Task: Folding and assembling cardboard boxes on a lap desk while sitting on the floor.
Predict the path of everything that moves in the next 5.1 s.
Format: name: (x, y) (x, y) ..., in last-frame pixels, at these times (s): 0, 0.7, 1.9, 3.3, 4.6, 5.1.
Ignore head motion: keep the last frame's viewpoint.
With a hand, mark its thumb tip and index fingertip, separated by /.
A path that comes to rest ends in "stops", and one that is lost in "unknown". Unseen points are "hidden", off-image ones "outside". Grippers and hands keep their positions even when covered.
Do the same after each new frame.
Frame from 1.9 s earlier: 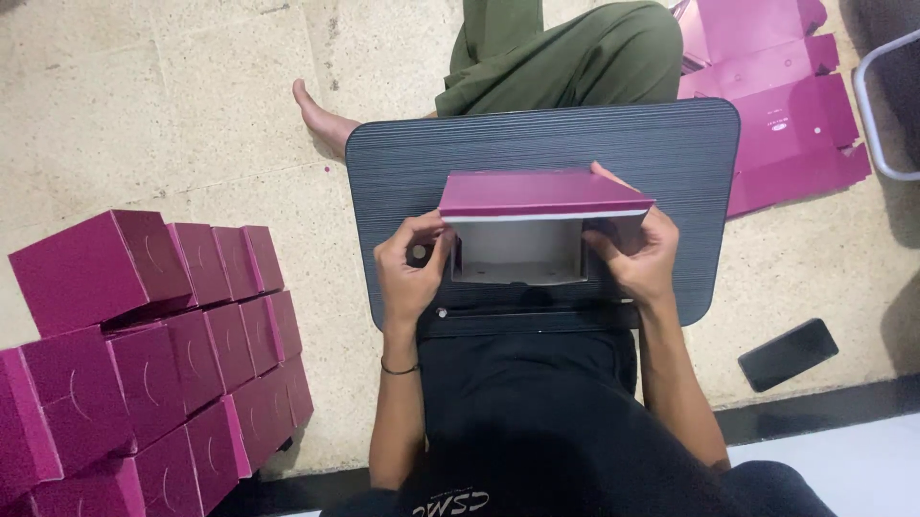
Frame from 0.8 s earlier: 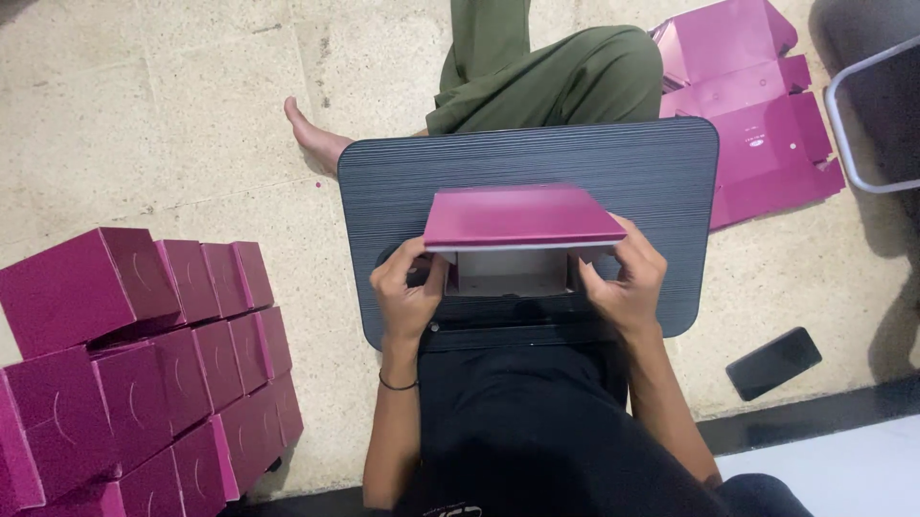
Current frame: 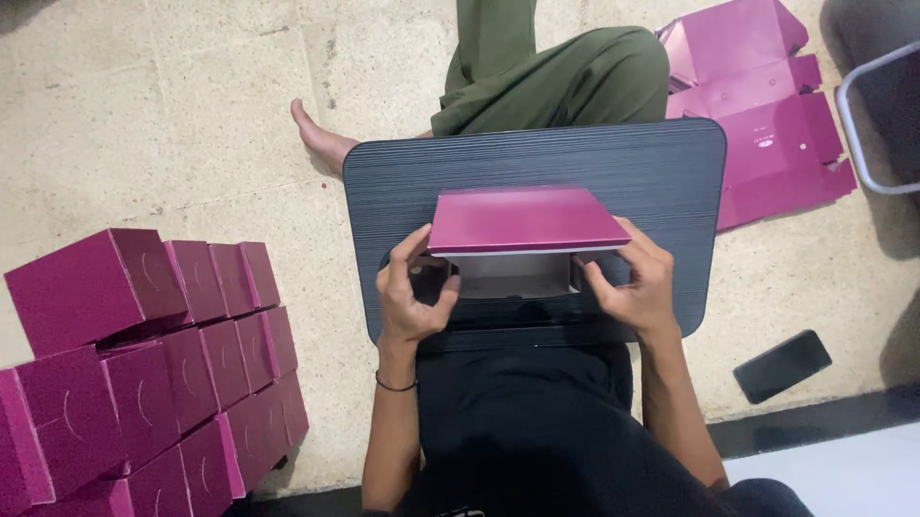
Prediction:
magenta cardboard box with lid: (520, 238) (522, 239) (524, 242) (517, 243) (511, 227) (507, 190)
left hand: (456, 276)/(426, 228) (459, 267)/(446, 246) (455, 265)/(446, 245) (458, 273)/(439, 257) (454, 286)/(454, 281) (449, 253)/(448, 245)
right hand: (586, 253)/(588, 244) (588, 264)/(589, 254) (586, 263)/(592, 255) (593, 256)/(597, 251) (583, 276)/(583, 260) (581, 239)/(587, 226)

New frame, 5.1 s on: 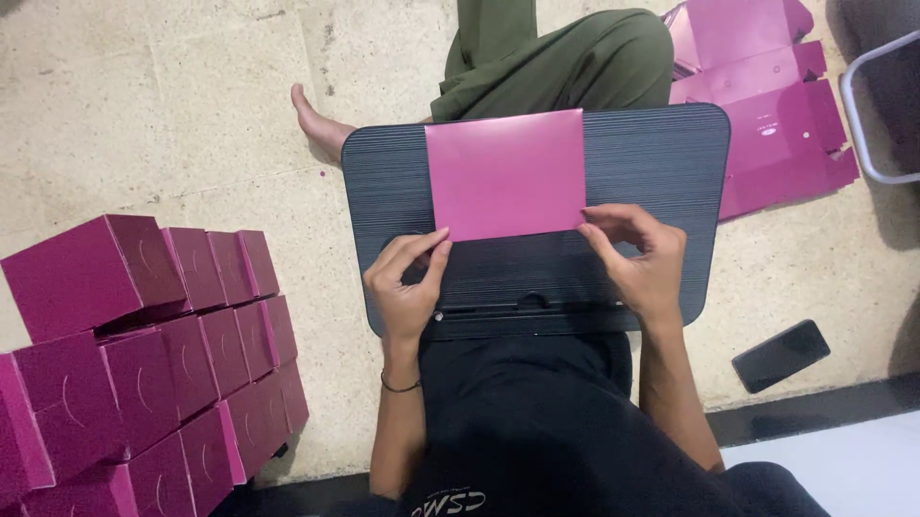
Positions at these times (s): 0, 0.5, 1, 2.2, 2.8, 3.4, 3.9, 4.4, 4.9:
magenta cardboard box with lid: (507, 175) (506, 177) (508, 174) (504, 169) (513, 169) (513, 173) (530, 193) (515, 208) (564, 152)
left hand: (449, 239)/(448, 230) (445, 239)/(444, 229) (446, 235)/(443, 230) (444, 236)/(445, 234) (452, 237)/(453, 232) (430, 247)/(432, 228) (449, 268)/(440, 252) (398, 281)/(399, 279) (86, 150)/(66, 147)
right hand: (582, 226)/(588, 212) (579, 228)/(598, 207) (587, 224)/(598, 211) (587, 222)/(595, 214) (587, 223)/(594, 216) (580, 224)/(596, 200) (573, 242)/(588, 204) (548, 268)/(558, 224) (586, 241)/(610, 203)

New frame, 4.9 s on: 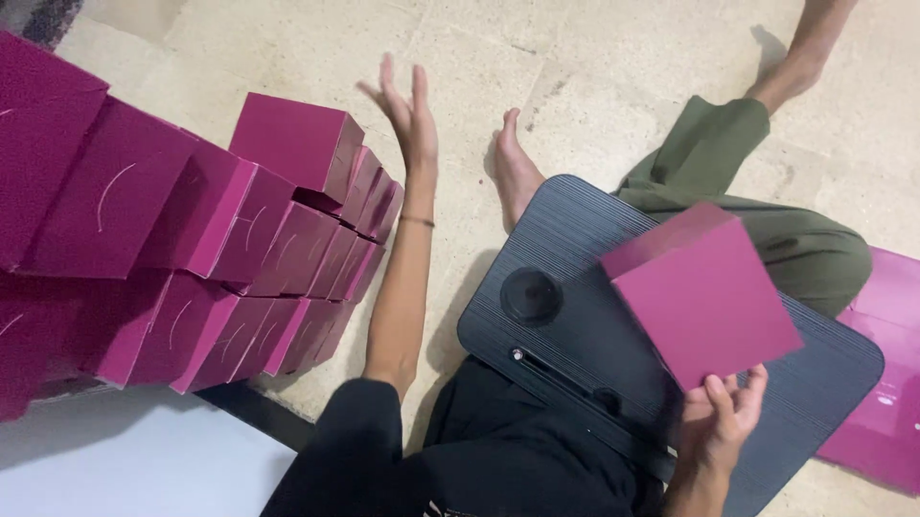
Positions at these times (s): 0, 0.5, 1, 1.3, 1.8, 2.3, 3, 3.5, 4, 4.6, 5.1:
magenta cardboard box with lid: (704, 294) (690, 246) (605, 205) (623, 214) (614, 179) (297, 49) (404, 202) stops
magenta cardboard box: (298, 146) (298, 146) (314, 143) (316, 141) (354, 182) stops
flat magenta and white box blank: (880, 366) (880, 366) (880, 366) (880, 366) (880, 366) (880, 366) (880, 366) (880, 366) (880, 366) outside outside
left hand: (415, 68)/(384, 54) (523, 272)/(495, 226) (316, 163)/(365, 185) (319, 137)/(370, 160) (427, 188)/(413, 183) (500, 283)/(496, 255) (510, 268)/(494, 246) (552, 275)/(523, 241) (635, 296)/(623, 251) (613, 299)/(610, 257) (610, 300)/(608, 253)
right hand: (709, 380)/(748, 364) (676, 333)/(759, 321) (609, 289)/(664, 255) (618, 294)/(671, 271) (618, 267)/(684, 238) (365, 138)/(443, 95) (829, 276)/(844, 266) outside (886, 429)/(867, 447) (874, 448)/(876, 449) outside

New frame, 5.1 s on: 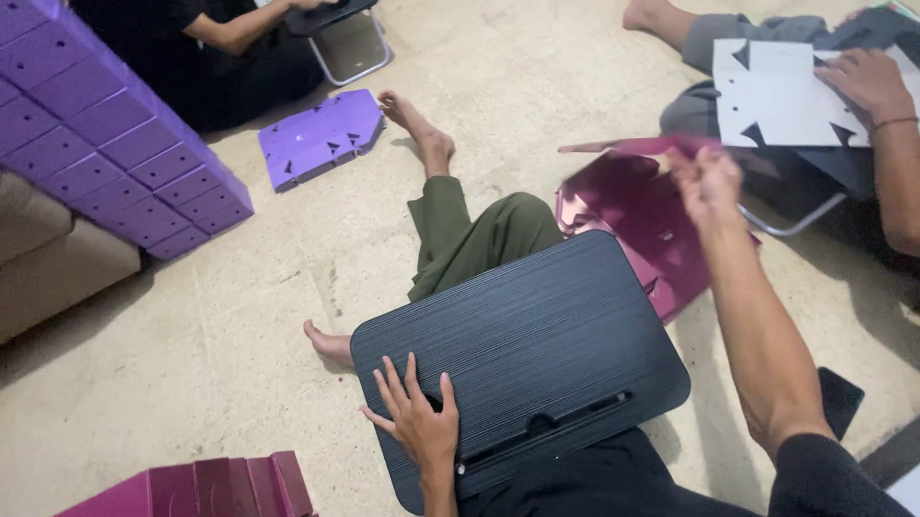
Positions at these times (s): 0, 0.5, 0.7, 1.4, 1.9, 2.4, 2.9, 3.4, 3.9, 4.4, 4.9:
flat magenta and white box blank: (640, 187) (603, 219) (523, 329) (476, 318) (453, 296) (442, 297) (448, 299) (452, 288) (448, 296) stops
left hand: (446, 377)/(411, 355) (431, 378)/(402, 359) (399, 428)/(390, 370) (435, 383)/(374, 373) (513, 415)/(491, 382) (498, 396)/(494, 383) (487, 405)/(488, 411) (469, 392)/(475, 384) (455, 392)/(449, 366) (465, 383)/(449, 368) (459, 379)/(448, 369)
right hand: (696, 146)/(706, 151) (715, 173)/(725, 194) (458, 325)/(453, 321) (451, 380)/(436, 359) (445, 354)/(432, 336) (513, 378)/(511, 377) (515, 389)/(518, 390) (509, 371)/(504, 373) (509, 366)/(502, 370) (497, 367)/(494, 335) (490, 367)/(502, 330)

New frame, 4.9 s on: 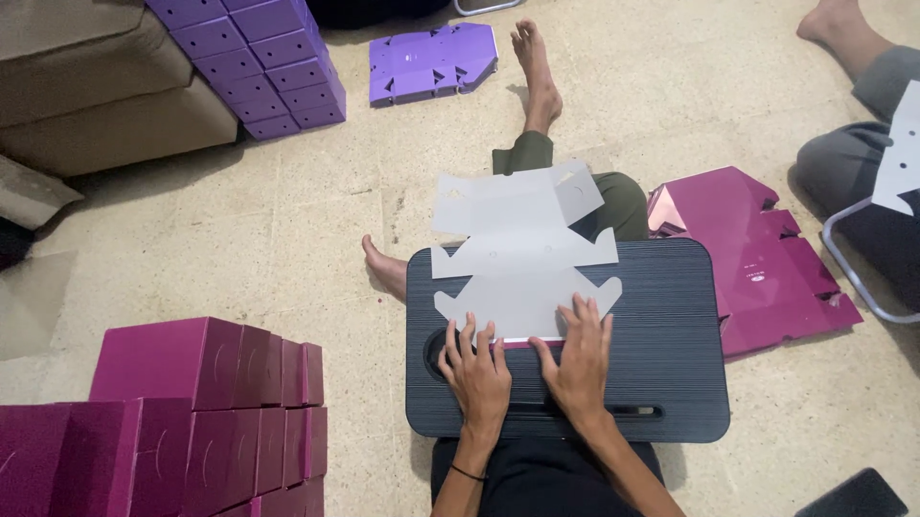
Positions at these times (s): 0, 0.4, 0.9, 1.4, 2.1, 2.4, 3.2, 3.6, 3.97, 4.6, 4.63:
flat magenta and white box blank: (523, 256) (525, 256) (523, 254) (520, 254) (517, 253) (516, 255) (520, 253) (521, 252) (521, 252) (579, 250) (583, 258)
left hand: (500, 339)/(492, 326) (483, 344)/(492, 327) (489, 341)/(494, 326) (489, 345)/(496, 328) (485, 343)/(471, 317) (493, 348)/(501, 320) (485, 319)/(490, 297) (495, 356)/(491, 298) (495, 355)/(496, 310) (528, 340)/(499, 313) (530, 341)/(496, 309)
right hand: (534, 338)/(559, 308) (579, 329)/(635, 298) (557, 345)/(560, 308) (527, 311)/(554, 271) (521, 315)/(552, 273) (522, 315)/(550, 271) (524, 315)/(552, 270) (524, 314)/(552, 270) (525, 316)/(552, 272) (526, 361)/(567, 317) (525, 366)/(566, 321)

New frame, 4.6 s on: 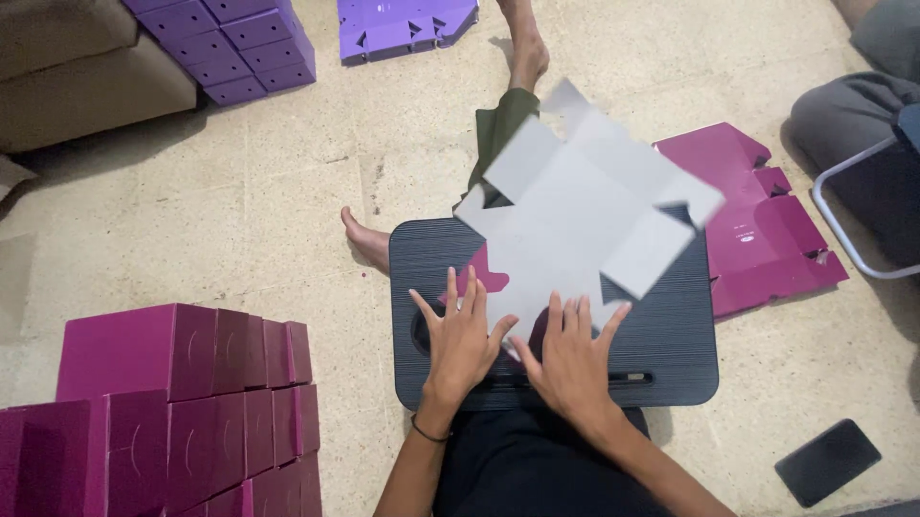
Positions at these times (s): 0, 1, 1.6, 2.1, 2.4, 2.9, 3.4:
flat magenta and white box blank: (572, 227) (580, 304) (553, 281) (553, 283) (553, 285) (550, 283) (520, 260)
left hand: (518, 315)/(482, 283) (499, 340)/(488, 276) (480, 323)/(501, 296) (504, 328)/(496, 294) (503, 328)/(509, 309) (522, 335)/(509, 314) (490, 303)/(479, 287)
right hand: (513, 340)/(554, 293) (531, 429)/(508, 353) (534, 383)/(502, 359) (527, 341)/(543, 315) (547, 346)/(552, 328) (543, 337)/(550, 335) (548, 376)/(540, 329)

